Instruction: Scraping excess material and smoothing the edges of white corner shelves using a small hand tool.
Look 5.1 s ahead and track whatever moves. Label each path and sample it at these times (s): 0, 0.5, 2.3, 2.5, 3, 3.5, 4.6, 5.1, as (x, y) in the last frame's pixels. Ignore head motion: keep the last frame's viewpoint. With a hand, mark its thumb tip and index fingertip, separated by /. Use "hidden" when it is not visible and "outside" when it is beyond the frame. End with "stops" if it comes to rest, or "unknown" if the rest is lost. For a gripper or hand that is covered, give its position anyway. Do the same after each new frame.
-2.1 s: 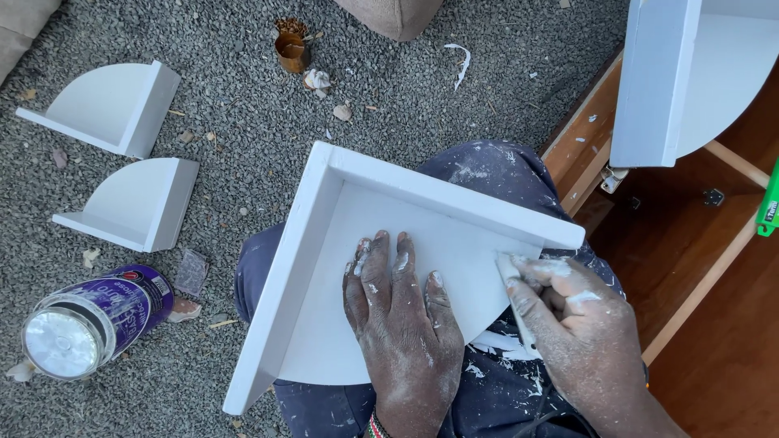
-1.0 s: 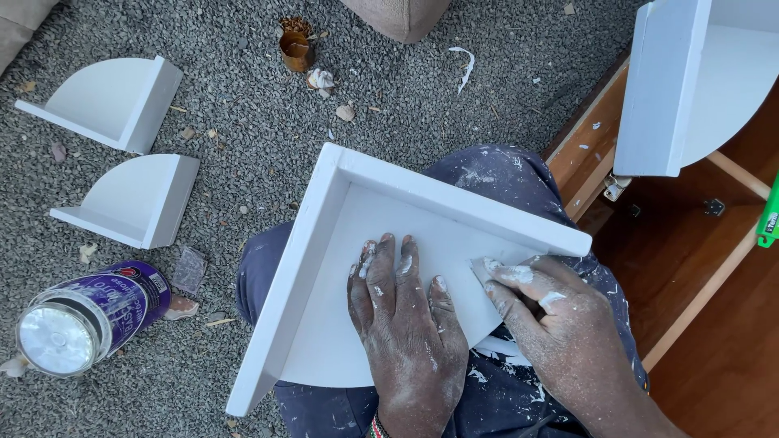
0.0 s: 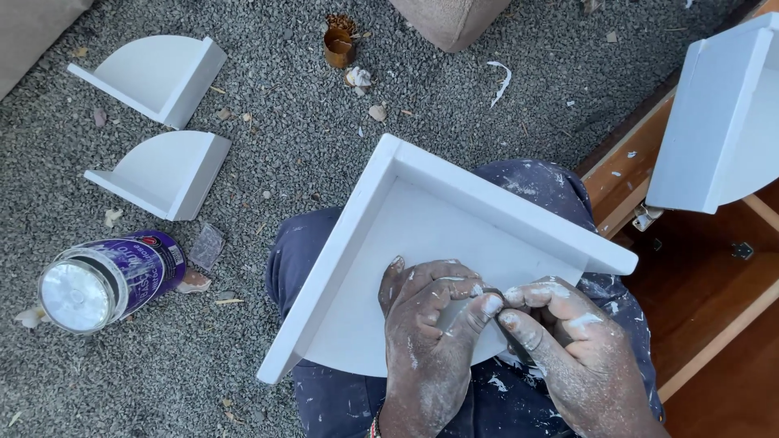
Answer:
large white corner shelf: (432, 262) (432, 260) (406, 271) (395, 284) (427, 260) (464, 175) (450, 191) (454, 197)
flat metal scraper blade: (505, 322) (521, 318) (458, 298) (460, 287) (481, 281) (442, 210) (384, 211) (383, 215)
left hand: (501, 305)/(494, 307) (464, 290)/(432, 241) (409, 297)/(407, 255) (346, 242)/(361, 234) (381, 186)/(397, 153) (348, 236)/(343, 175) (333, 229)/(334, 172) (339, 230)/(337, 173)
right hand: (512, 324)/(507, 309) (532, 323)/(526, 308) (465, 290)/(471, 254) (463, 285)/(467, 245) (487, 285)/(481, 251) (450, 225)/(448, 188) (390, 221)/(388, 201) (401, 231)/(388, 208)

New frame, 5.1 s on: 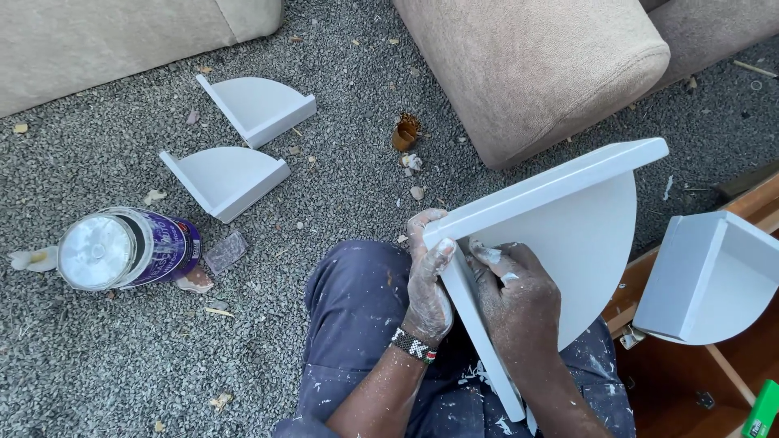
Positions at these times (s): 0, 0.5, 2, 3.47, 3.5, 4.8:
large white corner shelf: (544, 258) (546, 261) (548, 264) (538, 265) (535, 264) (509, 275)
flat metal scraper blade: (472, 258) (479, 257) (479, 257) (520, 259) (526, 256) (587, 254)
right hand: (483, 274)/(479, 254) (484, 270)/(484, 253) (488, 273)/(488, 256) (518, 273)/(527, 260) (524, 272)/(535, 256) (614, 241)/(593, 235)

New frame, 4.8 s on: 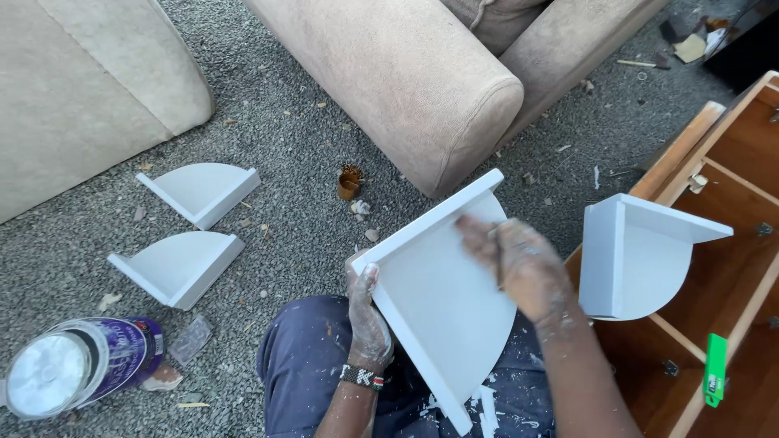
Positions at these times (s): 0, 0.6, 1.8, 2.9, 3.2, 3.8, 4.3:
large white corner shelf: (444, 290) (450, 291) (392, 312) (395, 325) (402, 334) (414, 339) (387, 333)
flat metal scraper blade: (498, 255) (539, 240) (553, 308) (549, 341) (565, 342) (523, 342) (526, 323)
left hand: (373, 272)/(378, 256) (376, 274)/(382, 259) (361, 220)/(364, 226) (501, 352)/(518, 338) (498, 337)/(491, 335) (521, 356)/(511, 334) (475, 334)/(451, 296)
right hand: (515, 239)/(500, 238) (539, 233)/(529, 221) (555, 289)/(550, 306) (558, 334)/(548, 342) (562, 341)/(559, 350) (526, 356)/(522, 342) (541, 336)/(535, 326)

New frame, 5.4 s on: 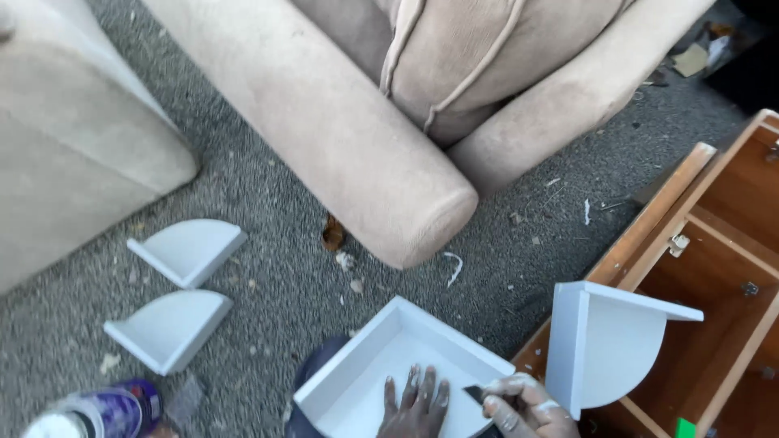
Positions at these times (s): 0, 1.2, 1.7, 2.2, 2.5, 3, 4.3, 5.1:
large white corner shelf: (402, 371) (424, 421) (422, 408) (422, 422) (420, 434) (422, 416) (414, 429) (409, 420)
flat metal scraper blade: (482, 398) (496, 377) (483, 370) (483, 371) (488, 375) (486, 370) (475, 371) (476, 370)
left hand: (436, 419)/(446, 387) (438, 423)/(424, 381) (473, 423)/(433, 367) outside/(489, 432) outside outside/(434, 384) outside/(464, 418) outside/(472, 416)
right hand: (494, 405)/(488, 396) (507, 362)/(502, 366) (490, 358)/(485, 356) (490, 362)/(486, 358) (497, 364)/(492, 363) (493, 360)/(487, 358) (478, 359)/(476, 357) (482, 358)/(479, 357)

